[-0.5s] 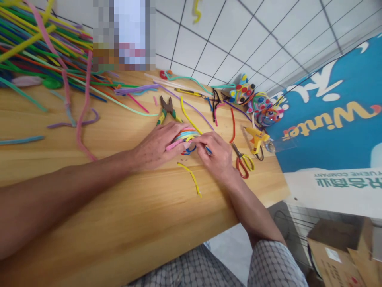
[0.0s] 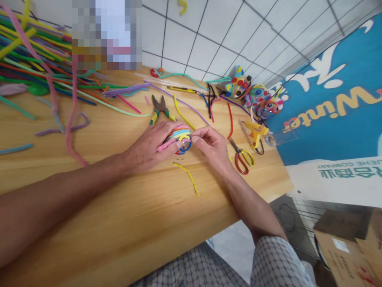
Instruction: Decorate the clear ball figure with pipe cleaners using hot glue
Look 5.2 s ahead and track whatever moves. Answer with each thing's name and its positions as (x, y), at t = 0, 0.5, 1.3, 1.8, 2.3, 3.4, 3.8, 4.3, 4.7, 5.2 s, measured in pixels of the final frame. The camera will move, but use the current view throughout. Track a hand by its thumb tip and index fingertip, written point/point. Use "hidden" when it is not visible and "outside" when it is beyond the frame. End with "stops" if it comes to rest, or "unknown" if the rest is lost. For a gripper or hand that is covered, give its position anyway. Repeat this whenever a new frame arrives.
ball figure decorated with colorful pipe cleaners: (179, 140) (179, 141) (178, 141) (179, 141) (179, 141) (178, 140) (173, 132) (172, 127) (167, 121) (170, 118)
left hand: (182, 143)/(187, 129) (181, 143)/(186, 126) (179, 143)/(184, 127) (180, 143)/(185, 128) (178, 144)/(186, 127) (178, 151)/(183, 125) (179, 145)/(170, 111) (178, 143)/(169, 114) (173, 133)/(158, 100) (170, 126)/(156, 95)
right hand: (189, 138)/(192, 139) (186, 140)/(190, 139) (185, 138)/(190, 137) (187, 137)/(192, 136) (185, 138)/(190, 137) (186, 136)/(190, 133) (184, 144)/(186, 129) (179, 141)/(185, 128) (181, 146)/(182, 131) (180, 154)/(186, 125)

